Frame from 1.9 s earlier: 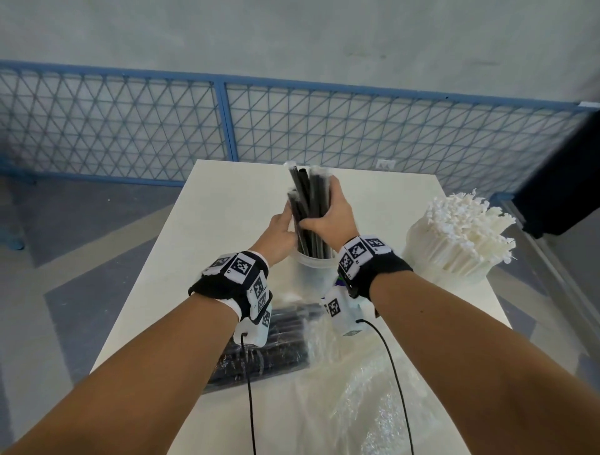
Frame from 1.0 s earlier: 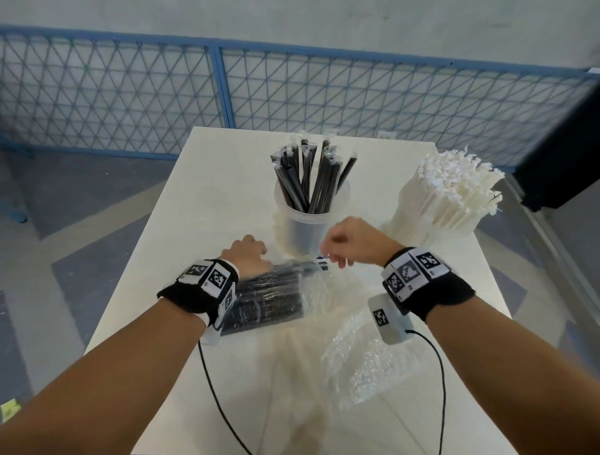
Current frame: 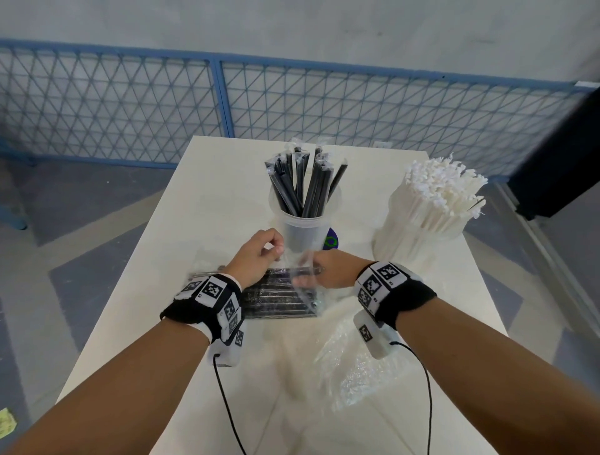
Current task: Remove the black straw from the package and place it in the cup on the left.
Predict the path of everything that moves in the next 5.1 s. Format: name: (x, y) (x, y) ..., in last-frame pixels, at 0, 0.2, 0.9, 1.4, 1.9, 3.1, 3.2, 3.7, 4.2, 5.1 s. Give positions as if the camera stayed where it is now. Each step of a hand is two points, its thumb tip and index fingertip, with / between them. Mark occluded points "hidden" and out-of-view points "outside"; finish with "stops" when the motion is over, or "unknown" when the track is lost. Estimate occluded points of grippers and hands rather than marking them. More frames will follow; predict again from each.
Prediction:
clear plastic straw package: (274, 294) (278, 293) (286, 291) (269, 279) (282, 283) (256, 305) (256, 301) (267, 292) stops
bundle of black straws: hidden hidden (300, 270) (313, 246) (322, 229) (368, 181) (364, 184) (380, 141) (320, 164) (303, 182)
left hand: (281, 245)/(280, 249) (285, 242)/(283, 249) (301, 306)/(300, 247) (278, 288)/(267, 270) (302, 278)/(303, 258) (250, 294)/(252, 283) (249, 287)/(255, 276) (275, 212)/(265, 190) (289, 201)/(269, 175) (284, 201)/(272, 176)
right hand: (308, 279)/(307, 270) (304, 280)/(300, 260) (305, 275)/(296, 269) (332, 229)/(321, 216) (306, 217)/(311, 206) (349, 170)/(357, 170) (346, 171)/(352, 171) (360, 126)/(367, 130) (298, 159)/(329, 127) (296, 148)/(284, 117)

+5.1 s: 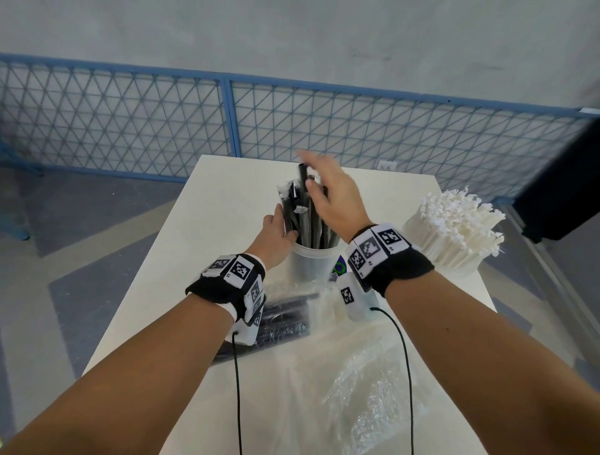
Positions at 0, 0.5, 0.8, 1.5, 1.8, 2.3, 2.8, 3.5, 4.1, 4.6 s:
clear plastic straw package: (276, 325) (276, 325) (276, 325) (295, 322) (301, 324) (307, 329) (290, 322) (286, 324) (271, 340) (265, 344)
bundle of black straws: hidden hidden hidden hidden hidden (312, 318) (323, 304) (335, 265) (375, 238) (386, 210)
bundle of black straws: hidden hidden hidden hidden hidden hidden hidden (280, 347) (270, 348) (261, 348)
left hand: (294, 230)/(282, 203) (291, 224)/(276, 204) (271, 266)/(269, 256) (311, 290)/(312, 285) (322, 281)/(329, 269) (336, 292)/(342, 268) (281, 338)/(292, 303) (285, 330)/(295, 299) (258, 339)/(273, 319) (304, 289)/(271, 235)
right hand: (310, 180)/(299, 149) (309, 207)/(307, 178) (334, 216)/(333, 223) (325, 304)/(318, 294) (324, 307)/(327, 304) (331, 329)/(327, 303) (353, 314)/(338, 303) (356, 228)/(349, 227) (363, 223)/(368, 218) (378, 187)/(392, 186)

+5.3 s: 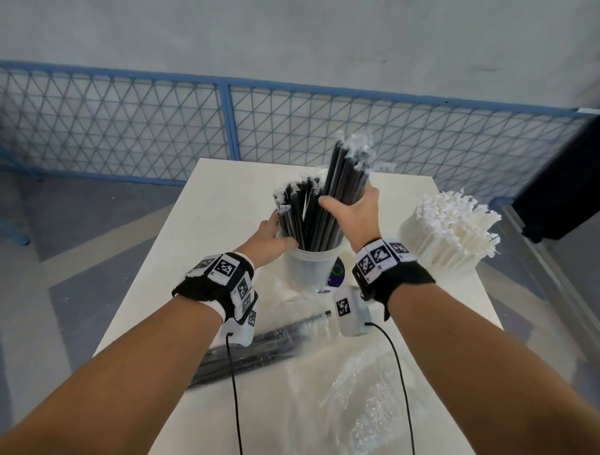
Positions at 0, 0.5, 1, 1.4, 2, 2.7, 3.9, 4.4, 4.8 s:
clear plastic straw package: (262, 348) (262, 348) (262, 348) (262, 348) (262, 348) (292, 314) (309, 318) (268, 303) (265, 315)
bundle of black straws: (340, 197) (323, 201) (321, 189) (314, 214) hidden hidden hidden hidden hidden
bundle of black straws: (258, 352) (258, 352) (258, 352) (258, 352) (258, 352) (258, 352) (316, 316) (330, 303) (353, 269)
left hand: (299, 241)/(288, 212) (318, 243)/(295, 200) (315, 222)/(294, 164) (312, 216)/(290, 172) (280, 291)/(268, 294) (308, 287)/(310, 282) (289, 351)/(306, 313) (212, 318)/(231, 309) (204, 319)/(217, 305)
right hand: (316, 197)/(336, 186) (305, 235)/(341, 178) (308, 213)/(326, 176) (322, 189)/(315, 173) (326, 260)/(330, 271) (322, 303)/(313, 295) (348, 335)/(327, 306) (385, 317)/(372, 307) (410, 286)/(398, 277)

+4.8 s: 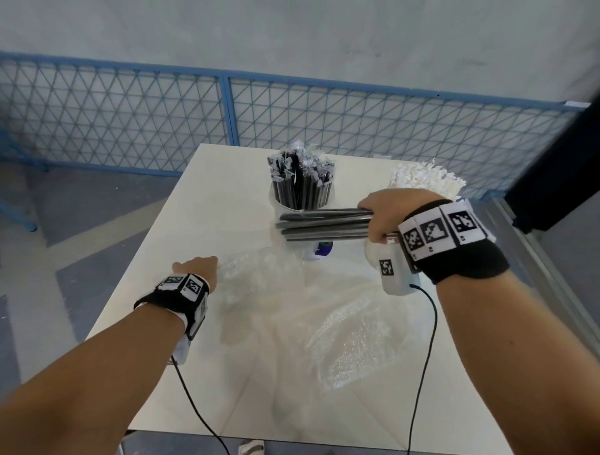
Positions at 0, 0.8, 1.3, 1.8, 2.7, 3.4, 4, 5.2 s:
clear plastic straw package: (258, 277) (275, 275) stops
bundle of black straws: (333, 224) (293, 241) (293, 198) (327, 180) (335, 125) (311, 153) (289, 155) hidden
left hand: (203, 274)/(214, 265) (292, 268)/(296, 232) (299, 230)/(290, 204) (272, 209)/(289, 235) (277, 196)/(278, 180) (277, 199)/(280, 178) (275, 194)/(283, 175) (296, 206)/(286, 162)
right hand: (380, 235)/(370, 228) (313, 243)/(294, 232) (281, 198)/(298, 179) (314, 170)/(332, 159) (335, 132)/(351, 127) (291, 176)/(326, 155) (288, 143)/(279, 127) (296, 201)/(311, 156)

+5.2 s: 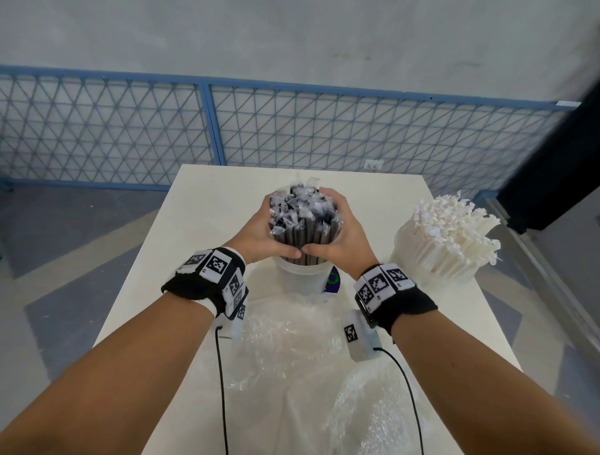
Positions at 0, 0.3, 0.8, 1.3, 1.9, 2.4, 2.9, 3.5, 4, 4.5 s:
clear plastic cup for black straws: (304, 279) (304, 279) (304, 279) (304, 279) (304, 279) (306, 270) (297, 216) stops
cup of white straws: (443, 242) (443, 242) (443, 242) (443, 242) (443, 242) (443, 242) (443, 242) (443, 242) (443, 242) (425, 223)
left hand: (303, 255)/(286, 199) (312, 244)/(282, 185) (289, 202)/(298, 196) (287, 205)/(291, 187) (271, 204)/(263, 190) (278, 231)/(279, 234) (277, 292)/(279, 295) unknown
right hand: (303, 251)/(318, 195) (306, 234)/(320, 189) (293, 245)/(288, 226) (310, 207)/(312, 180) (338, 201)/(340, 179) (334, 237)/(331, 242) (320, 191)/(319, 196) unknown

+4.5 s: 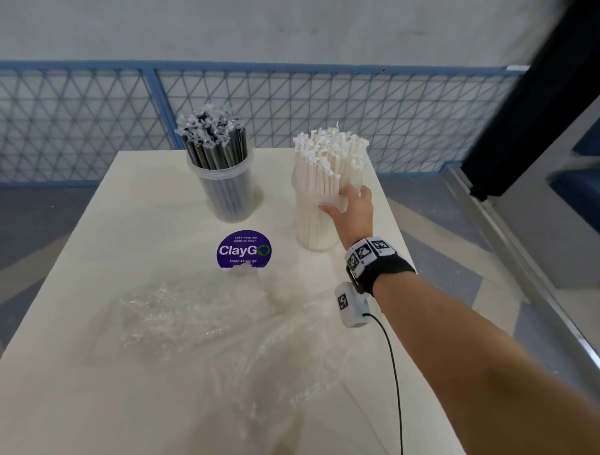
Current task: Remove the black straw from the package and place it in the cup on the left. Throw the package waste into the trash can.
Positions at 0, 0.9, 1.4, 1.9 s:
cup of white straws: (331, 186) (320, 166) stops
clear plastic straw package: (187, 312) (187, 312) (187, 312) (198, 305)

